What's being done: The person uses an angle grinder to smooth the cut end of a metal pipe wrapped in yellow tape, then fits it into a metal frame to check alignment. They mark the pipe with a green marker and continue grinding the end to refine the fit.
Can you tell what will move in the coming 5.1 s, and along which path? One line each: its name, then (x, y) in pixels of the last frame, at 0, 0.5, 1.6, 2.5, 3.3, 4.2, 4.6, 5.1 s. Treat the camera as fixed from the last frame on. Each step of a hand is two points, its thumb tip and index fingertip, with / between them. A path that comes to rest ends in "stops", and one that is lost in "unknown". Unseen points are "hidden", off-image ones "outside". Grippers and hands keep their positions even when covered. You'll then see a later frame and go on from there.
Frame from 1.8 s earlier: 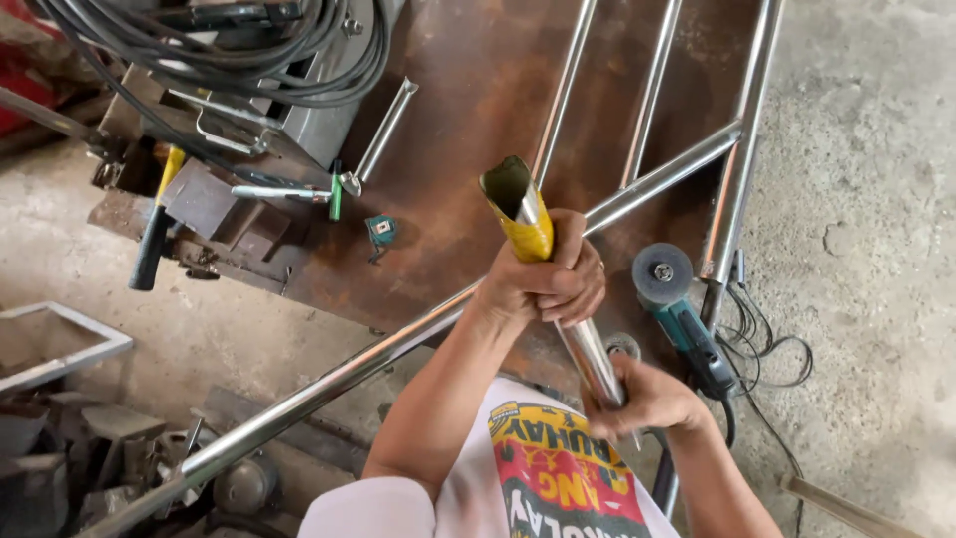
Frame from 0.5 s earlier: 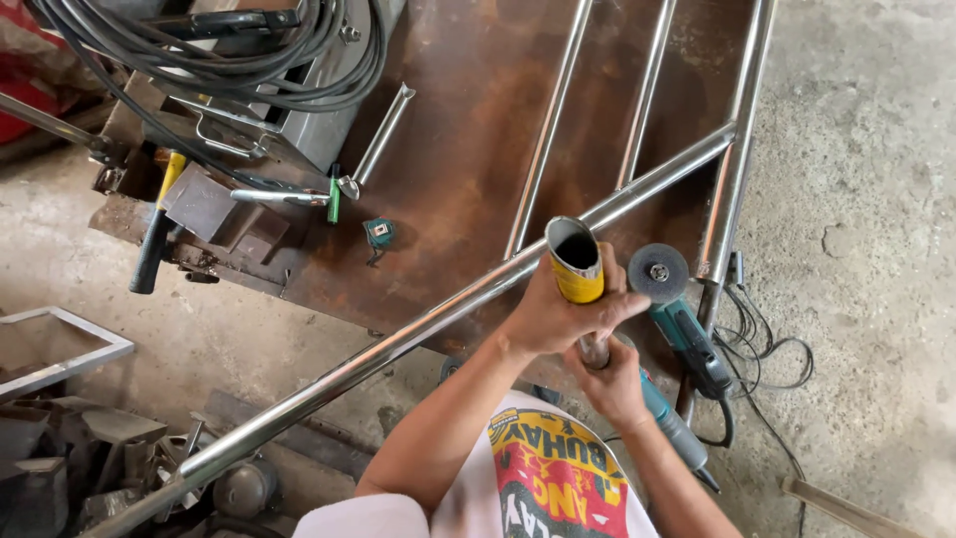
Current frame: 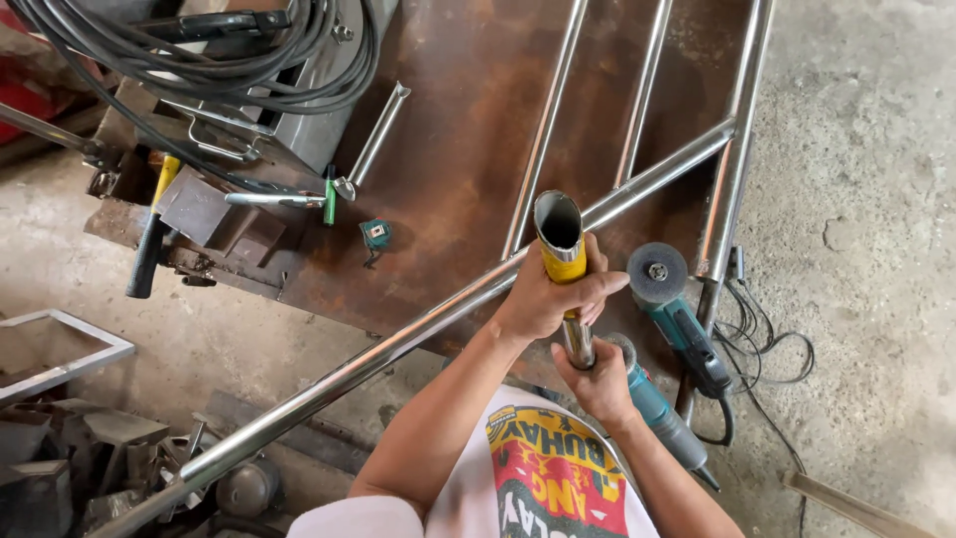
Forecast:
metal pipe with yellow wrap: (569, 284) (572, 280) (554, 280) (538, 283) (535, 275) (541, 274) (528, 262) (300, 301)
left hand: (617, 285)/(591, 291) (619, 265)/(596, 277) (591, 250)/(570, 263) (547, 269)/(529, 275) (570, 241)/(551, 260) (573, 221)/(554, 246) (562, 237)/(546, 256) (323, 275)/(310, 292)
right hand: (553, 354)/(574, 372) (545, 368)/(561, 381) (549, 369)/(565, 366) (576, 353)/(591, 343) (532, 355)/(555, 366) (539, 364)/(554, 369) (528, 351)/(543, 357) (388, 248)/(386, 236)

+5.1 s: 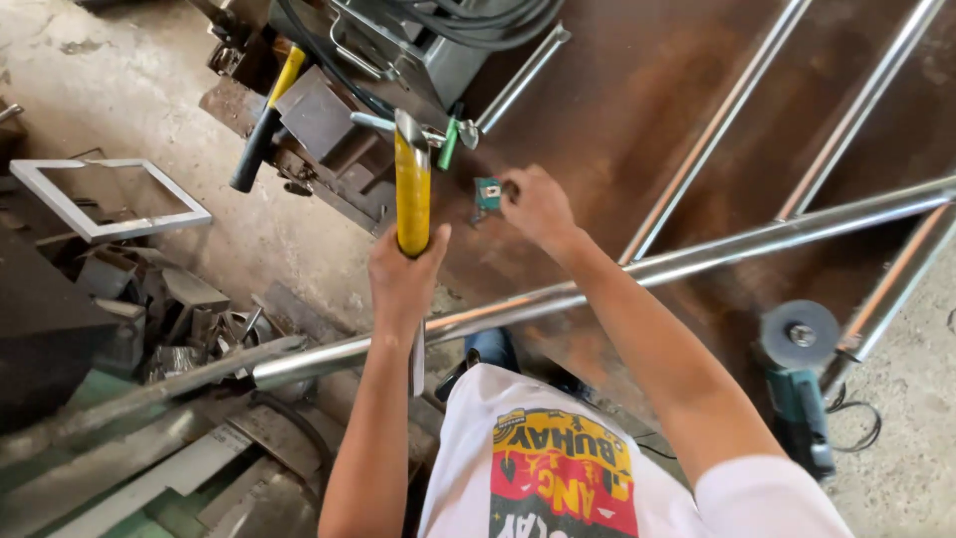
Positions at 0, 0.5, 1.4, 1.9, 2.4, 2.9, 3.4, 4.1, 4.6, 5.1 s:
metal pipe with yellow wrap: (414, 251) (413, 218) (620, 274) (540, 216) (559, 240) (569, 220) stops
green marker: (448, 140) (474, 134) (715, 286) (943, 266) (769, 254) (746, 222) (742, 221) (740, 222) (745, 216) (739, 221)
black marker cap: (456, 111) hidden hidden hidden (601, 202) (619, 191) stops
left hand: (445, 231)/(425, 243) (437, 206)/(419, 214) (649, 297)/(623, 279) (576, 216)/(562, 223) (597, 242)/(584, 222) (585, 227)/(616, 204) (584, 223)/(622, 203) (574, 230)/(613, 202) (590, 234)/(609, 203) (590, 233)/(609, 203)
right hand: (502, 200)/(503, 186) (482, 164)/(498, 169) (664, 267)/(667, 276) (869, 247)/(875, 262) (716, 256)/(720, 257) (704, 217)/(707, 219) (699, 218)/(704, 221) (696, 221)/(702, 221) (698, 212)/(705, 213) (694, 220)/(703, 220)

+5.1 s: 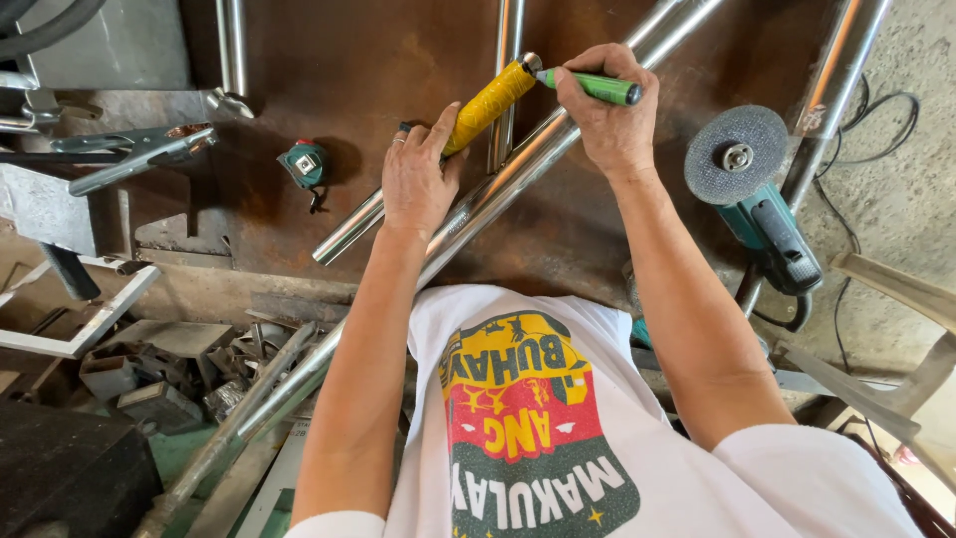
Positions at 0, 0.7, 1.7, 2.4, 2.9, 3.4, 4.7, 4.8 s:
metal pipe with yellow wrap: (429, 160) (444, 163) (467, 166) (465, 166) stops
green marker: (589, 85) (581, 82) (578, 85) (575, 92) (577, 99) (569, 108) (581, 100) (583, 98)
left hand: (457, 153)/(454, 104) (472, 161)/(459, 113) (474, 144)/(471, 164) (475, 144)/(472, 163) (470, 141)/(468, 164) (469, 140)/(466, 171) (480, 154)/(457, 144) (483, 157)/(458, 147)
right hand: (559, 79)/(570, 74) (549, 74)/(561, 67) (545, 78)/(557, 69) (544, 89)/(551, 77) (544, 95)/(554, 84) (541, 107)/(548, 97) (550, 102)/(559, 84) (548, 99)/(560, 81)

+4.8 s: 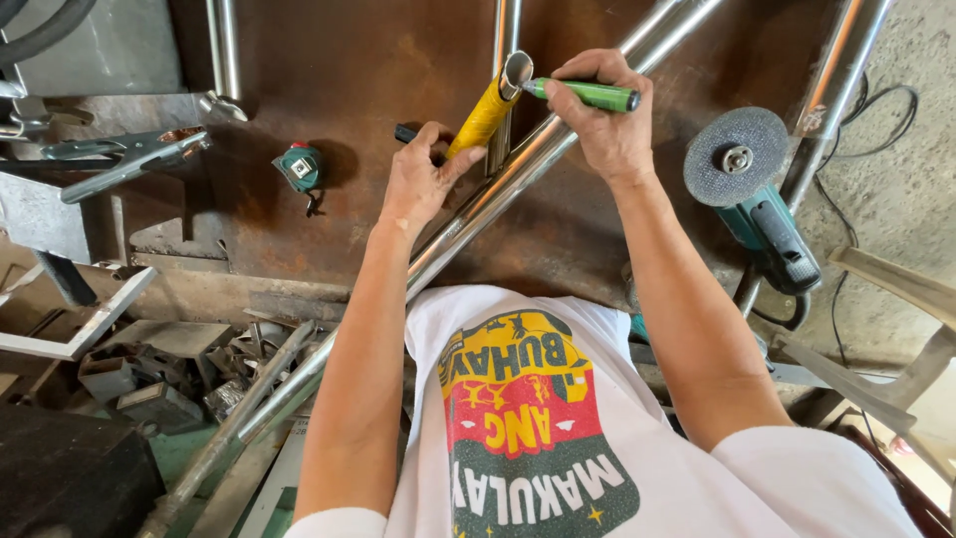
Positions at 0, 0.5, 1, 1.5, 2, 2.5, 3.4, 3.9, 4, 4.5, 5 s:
metal pipe with yellow wrap: (460, 157) (462, 157) (459, 159) (456, 161) (453, 160) (452, 163) (449, 164) (450, 165) (450, 165) (450, 168) (379, 146)
green marker: (583, 94) (563, 100) (573, 99) (574, 96) (598, 87) (578, 90) (585, 88) (577, 87) (578, 87) (592, 89) (621, 89)
left hand: (481, 155)/(456, 144) (476, 148)/(460, 155) (472, 148)/(458, 162) (468, 145)/(457, 165) (463, 144)/(457, 164) (460, 144)/(456, 166) (449, 133)/(451, 158) (453, 135)/(455, 160) (452, 133)/(455, 162) (444, 124)/(462, 172) (349, 153)/(298, 153)
right hand: (547, 96)/(559, 77) (533, 106)/(542, 94) (542, 100)/(552, 89) (543, 98)/(550, 87) (565, 84)/(573, 70) (548, 91)/(555, 80) (552, 86)/(565, 72) (546, 85)/(555, 74) (547, 85)/(556, 74) (561, 87)/(569, 73) (608, 87)/(600, 68)

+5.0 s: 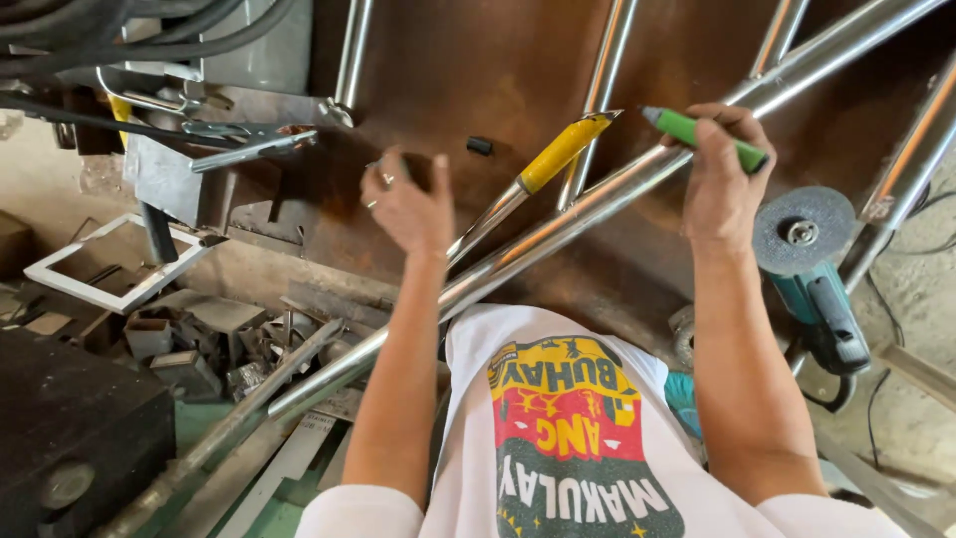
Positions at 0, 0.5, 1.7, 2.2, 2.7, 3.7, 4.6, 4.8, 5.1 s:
metal pipe with yellow wrap: (526, 184) (526, 184) (526, 184) (526, 184) (490, 157) (533, 174) (374, 231) (354, 238) (414, 305)
green marker: (705, 138) (572, 182) (430, 211) (386, 97) (357, 29) stops
left hand: (442, 158)/(397, 150) (462, 156)/(476, 127) (404, 118)/(433, 168) (369, 90)/(362, 95) (472, 205)/(457, 183) (516, 294)/(500, 293) unknown
right hand: (699, 131)/(694, 115) (576, 165)/(573, 156) (463, 206)/(478, 191) (492, 190)/(504, 182) (513, 62)/(515, 79) (464, 193)/(499, 189) (635, 309)/(595, 206) (744, 367)/(720, 298) (746, 419)/(780, 389)

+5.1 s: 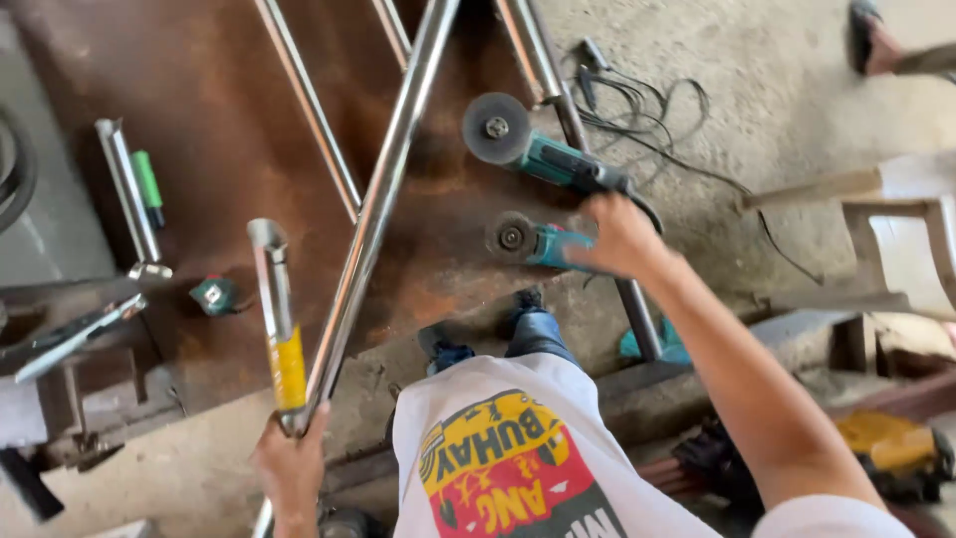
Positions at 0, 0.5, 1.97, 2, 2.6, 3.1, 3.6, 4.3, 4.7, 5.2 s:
metal pipe with yellow wrap: (285, 366) (320, 345) (387, 388) (385, 386) (343, 357) (371, 352) (406, 330) (516, 279) (511, 275) (521, 264)
teal and black angle grinder with large disc: (550, 157) (550, 157) (550, 157) (550, 157) (531, 174) (516, 198) (524, 223) (667, 262) (656, 268) (647, 267)
teal and grey angle grinder with small disc: (556, 245) (590, 177) outside outside outside outside hidden hidden hidden hidden
left hand: (322, 408)/(307, 428) (360, 399)/(343, 419) (410, 436)/(389, 432) (410, 436)/(389, 432) (370, 400)/(349, 403) (392, 398)/(374, 415) (423, 380)/(396, 396) (498, 330)/(473, 329) (480, 319)/(459, 320) (483, 301)/(454, 295)
right hand: (576, 254)/(577, 218) (619, 171)/(616, 150) outside outside (532, 201)/(541, 168) (523, 218)/(514, 210) (544, 272)/(533, 242) (650, 307)/(690, 246) (648, 321)/(680, 248) (646, 318)/(671, 246)

